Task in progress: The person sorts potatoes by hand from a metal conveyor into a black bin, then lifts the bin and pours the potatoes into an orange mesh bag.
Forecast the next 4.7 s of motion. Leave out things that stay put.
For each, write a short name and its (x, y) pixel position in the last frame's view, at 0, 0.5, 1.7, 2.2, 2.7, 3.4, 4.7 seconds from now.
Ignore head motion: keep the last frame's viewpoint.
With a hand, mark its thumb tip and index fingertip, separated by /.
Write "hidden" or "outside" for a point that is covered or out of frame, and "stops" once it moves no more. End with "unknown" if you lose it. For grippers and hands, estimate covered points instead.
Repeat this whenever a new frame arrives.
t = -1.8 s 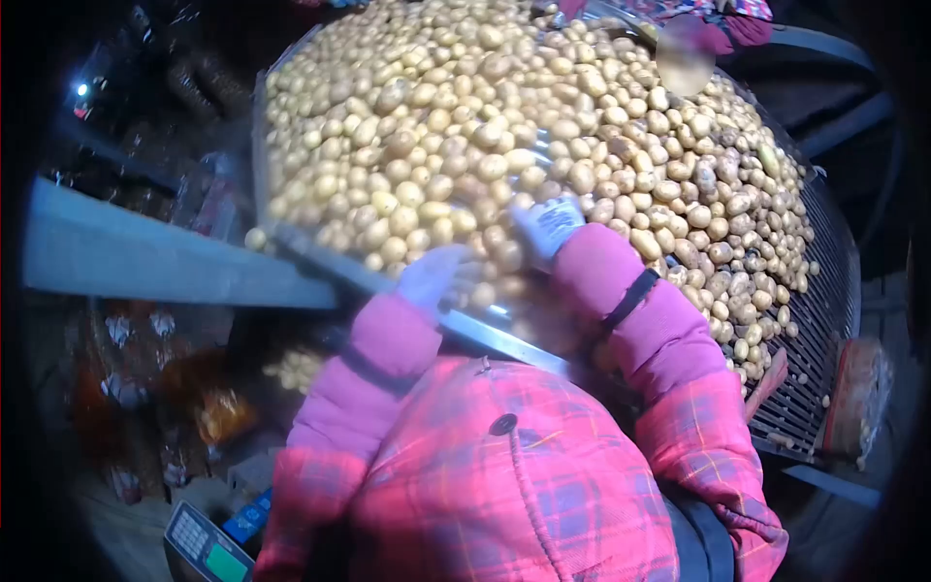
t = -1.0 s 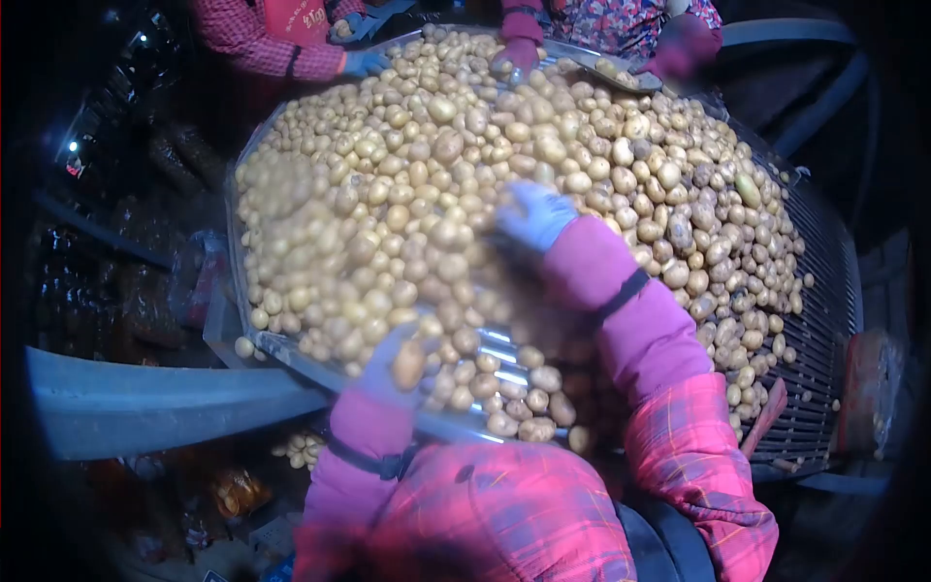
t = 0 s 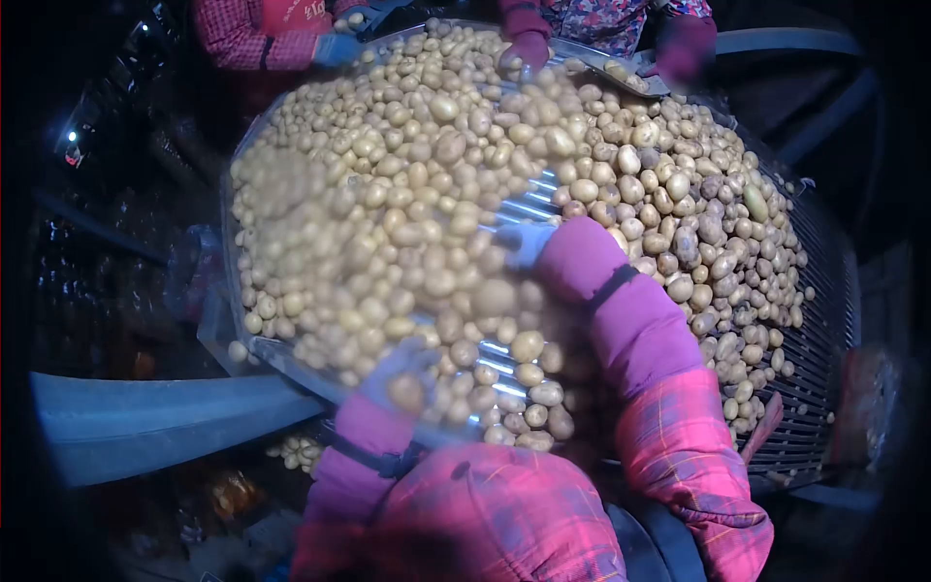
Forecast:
oblong brownish potatoes: (406, 391) (398, 382) (390, 365) (326, 424) (305, 513) (213, 405) hidden
pair of large potatoes: hidden hidden (420, 207) (369, 341) (329, 499) (320, 490) (291, 485)
left hand: (395, 353)/(415, 340) (397, 367)/(417, 362) (356, 343)/(399, 328) (288, 415)/(318, 379) (286, 510)/(292, 496) (238, 421)/(224, 407) (263, 491)/(276, 465)
right hand: (501, 260)/(495, 241) (541, 131)/(547, 111) (424, 194)/(422, 190) (366, 343)/(362, 331) (317, 494)/(316, 475) (310, 484)/(317, 477) (366, 413)/(331, 392)

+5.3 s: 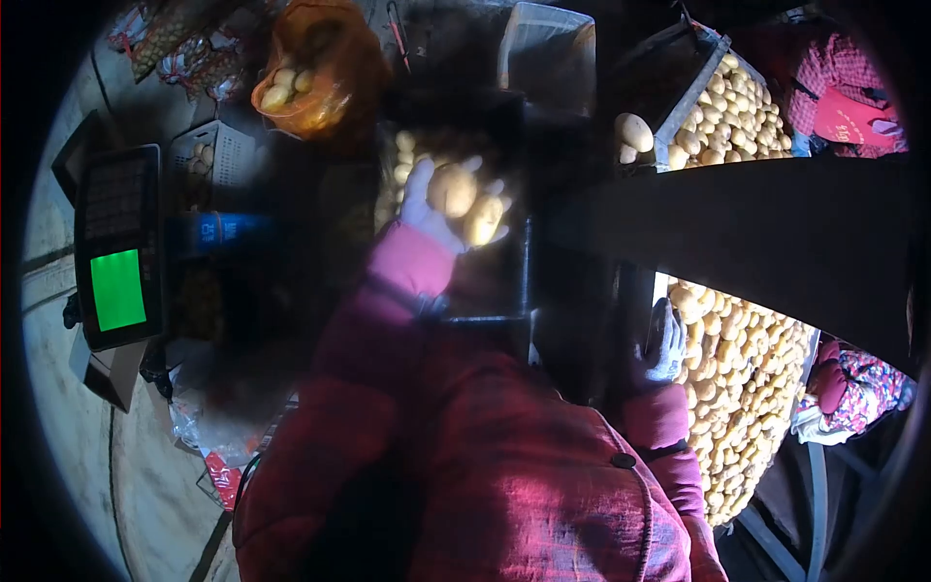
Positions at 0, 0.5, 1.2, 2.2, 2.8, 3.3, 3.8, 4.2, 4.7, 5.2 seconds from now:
pair of large potatoes: (467, 204) (473, 246) (367, 173) hidden hidden hidden hidden hidden hidden hidden
left hand: (423, 158)/(478, 161) (445, 201)/(484, 216) (332, 152)/(367, 142) (402, 218)/(422, 223) (652, 376)/(662, 362) (668, 405)/(678, 385) (665, 397)/(674, 378) (668, 400)/(676, 380) stops
right hand: (637, 334)/(664, 302) (641, 337)/(667, 302) (641, 333)/(666, 304) (635, 343)/(655, 321) (710, 456)/(724, 449) (700, 465)/(717, 460) (700, 451)/(716, 438) (702, 451)/(715, 439) (692, 459)/(701, 458) (683, 450)/(705, 451)

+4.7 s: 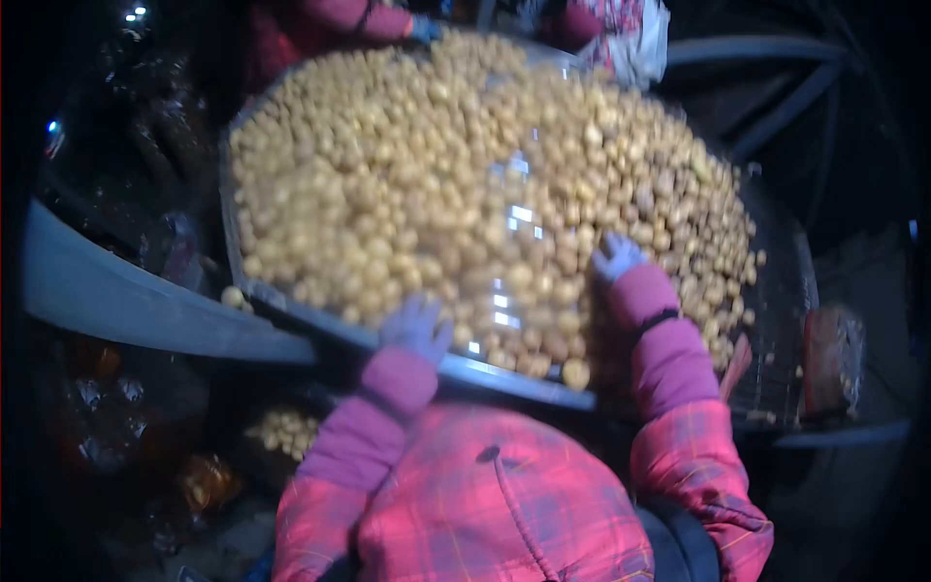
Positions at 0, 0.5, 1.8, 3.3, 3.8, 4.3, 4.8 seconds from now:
handful of small yellow potatoes: hidden hidden (448, 319) (407, 301) (408, 312) (312, 425) hidden
left hand: (446, 326)/(435, 305) (449, 325)/(442, 303) (434, 294)/(453, 292) (368, 279)/(406, 263) (347, 292)/(387, 270) (280, 412)/(297, 398) (331, 332)/(343, 314)
right hand: (593, 259)/(602, 242) (565, 278)/(587, 240) (494, 257)/(493, 223) (408, 176)/(396, 157) (380, 237)/(373, 233) (396, 248)/(391, 238) (404, 245)/(401, 236)

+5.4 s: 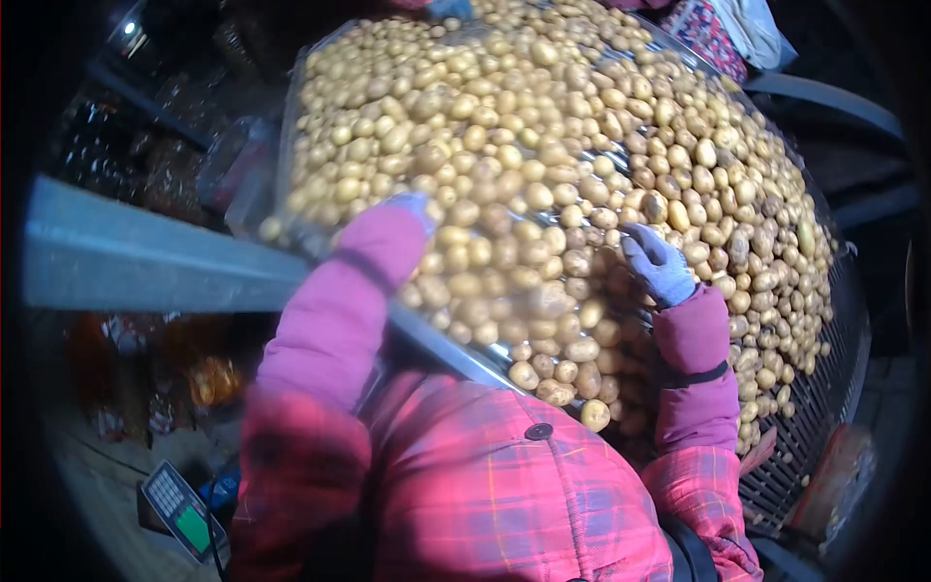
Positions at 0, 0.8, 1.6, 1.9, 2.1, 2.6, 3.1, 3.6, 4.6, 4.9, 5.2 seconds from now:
handful of yellow potatoes: hidden hidden (441, 232) (448, 220) (422, 266) (429, 289) (433, 291) (434, 292) (472, 287) (468, 288) (439, 310)
single tan potato: hidden hidden hidden hidden hidden hidden hidden hidden hidden (540, 197) (492, 237)
left hand: (433, 218)/(423, 197) (448, 229)/(431, 187) (435, 206)/(472, 205) (465, 208)/(484, 198) (391, 237)/(442, 219) (395, 252)/(448, 248) (403, 263)/(452, 247) (389, 255)/(449, 248) (426, 253)/(486, 247) (426, 254)/(481, 248) (415, 281)/(470, 268)
right hand: (627, 246)/(625, 228) (597, 202)/(600, 177) (604, 128)/(614, 111) (578, 189)/(577, 152) (633, 224)/(642, 192) (585, 249)/(588, 220) (546, 331)/(568, 282) (612, 238)/(627, 213) (558, 199)/(562, 166) (536, 208)/(541, 176) (497, 249)/(495, 206)

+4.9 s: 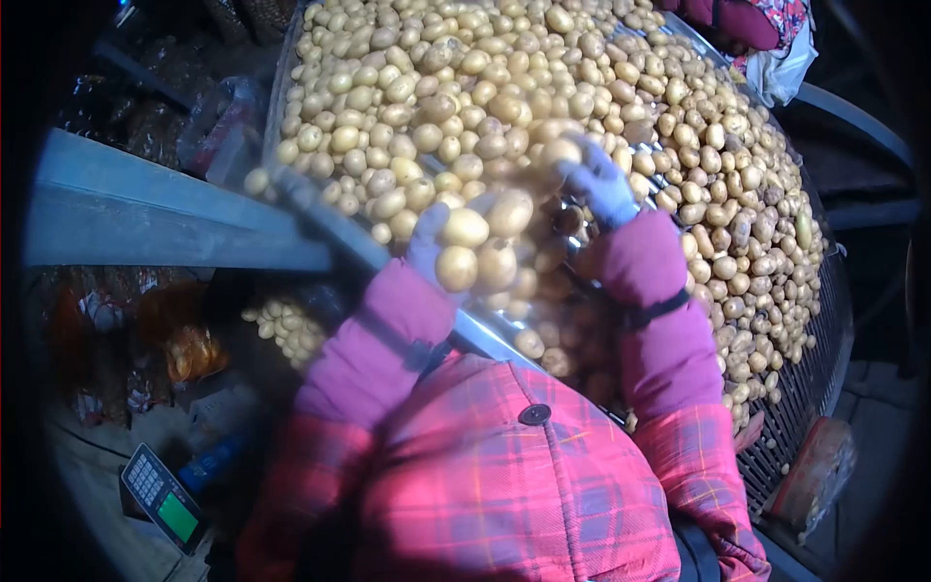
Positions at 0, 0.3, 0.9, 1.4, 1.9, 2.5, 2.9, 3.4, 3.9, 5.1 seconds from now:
handful of yellow potatoes: (482, 244) (454, 266) (311, 352) (321, 362) (329, 351) (332, 354) (325, 360) (322, 365) (329, 366) (325, 352)
single tan potato: (559, 156) (512, 191) (616, 149) (410, 288) (413, 296) (427, 287) (428, 284) stops
left hand: (438, 205)/(497, 203) (432, 231)/(487, 221) (277, 341)/(309, 329) (281, 341)/(322, 328) (287, 328)/(325, 319) (294, 329)/(332, 322) (291, 334)/(325, 339) (280, 346)/(316, 333) (291, 350)/(329, 335) (284, 330)/(324, 320)
right hand: (556, 166)/(559, 136) (519, 203)/(515, 160) (602, 184)/(636, 120) (419, 316)/(415, 259) (410, 323)/(414, 271) (422, 307)/(443, 261) stops

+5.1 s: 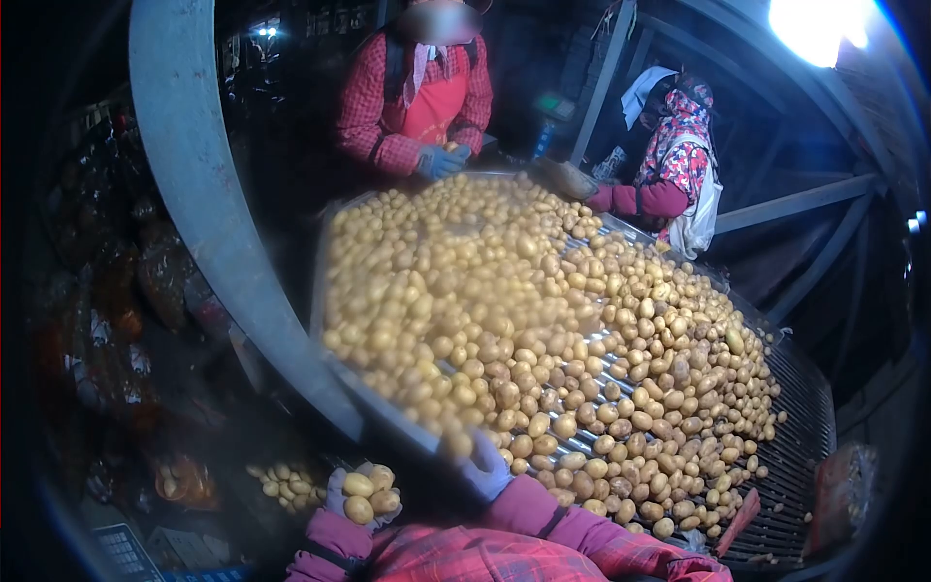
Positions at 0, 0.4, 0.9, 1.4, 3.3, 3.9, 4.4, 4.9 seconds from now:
handful of yellow potatoes: (370, 493) (368, 494) (370, 493) (369, 493) (243, 513) (270, 477) hidden hidden
single tan potato: (455, 444) (456, 444) (457, 445) (456, 446) (437, 450) (452, 443) (339, 478) hidden
left hand: (335, 472)/(370, 469) (333, 474)/(368, 470) (338, 469)/(371, 468) (335, 470)/(370, 469) (214, 507)/(238, 484) (255, 482)/(274, 473) (317, 463)/(341, 460) (319, 437)/(333, 447)
right hand: (455, 459)/(464, 430) (455, 459)/(465, 430) (453, 458)/(462, 431) (454, 459)/(463, 430) (432, 468)/(429, 443) (447, 452)/(460, 421) (449, 467)/(453, 440) (584, 473)/(593, 456)

